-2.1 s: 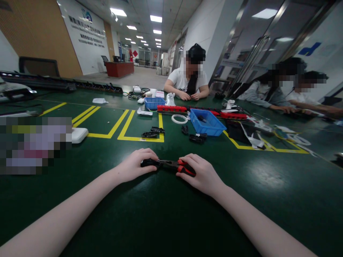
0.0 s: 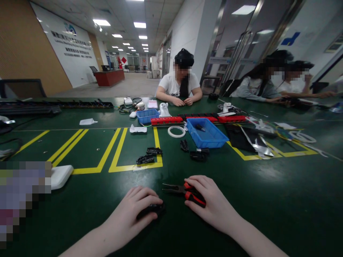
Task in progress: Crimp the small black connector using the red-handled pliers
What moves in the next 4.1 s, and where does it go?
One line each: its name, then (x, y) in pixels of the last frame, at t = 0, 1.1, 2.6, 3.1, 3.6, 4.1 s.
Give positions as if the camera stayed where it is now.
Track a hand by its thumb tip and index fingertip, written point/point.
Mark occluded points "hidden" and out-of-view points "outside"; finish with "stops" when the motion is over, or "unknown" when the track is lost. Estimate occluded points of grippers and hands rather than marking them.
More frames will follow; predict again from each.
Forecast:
red-handled needle-nose pliers: (187, 191) (180, 188) (182, 198) stops
small black connector: (153, 210) (146, 203) (142, 201) stops
left hand: (155, 212)/(164, 205) (151, 207)/(155, 199) (149, 205)/(153, 198) stops
right hand: (188, 202)/(184, 182) (189, 205)/(189, 180) (191, 213)/(189, 189) stops

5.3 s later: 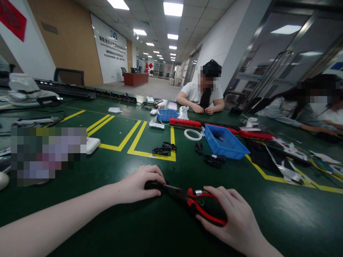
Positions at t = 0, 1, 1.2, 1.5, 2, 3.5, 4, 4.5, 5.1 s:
right hand: (201, 211)/(204, 187) (199, 210)/(198, 193) (199, 211)/(199, 193) (199, 213)/(199, 193) (201, 214)/(197, 190) (201, 211)/(195, 187) unknown

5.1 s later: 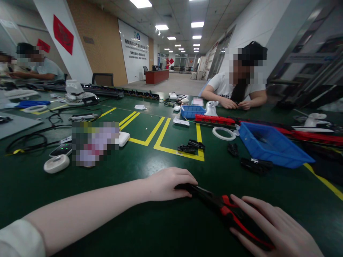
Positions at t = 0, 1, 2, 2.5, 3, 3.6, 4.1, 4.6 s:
small black connector: (185, 188) (188, 181) (186, 179) (186, 179) (186, 182) (187, 187) (186, 185) (186, 181)
left hand: (190, 196)/(199, 187) (190, 190)/(195, 186) (189, 188)/(197, 168) (191, 192)/(196, 169) (191, 195)/(196, 171) (193, 204)/(199, 176) (191, 199)/(197, 187) (191, 193)/(195, 187)

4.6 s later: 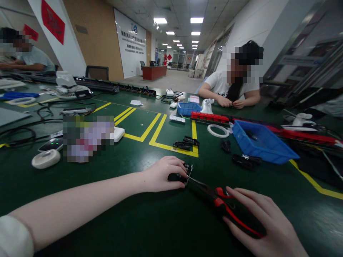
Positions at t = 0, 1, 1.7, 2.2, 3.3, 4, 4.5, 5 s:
left hand: (185, 187)/(189, 181) (184, 189)/(185, 180) (184, 191)/(186, 182) (183, 192)/(184, 185) (185, 193)/(183, 184) stops

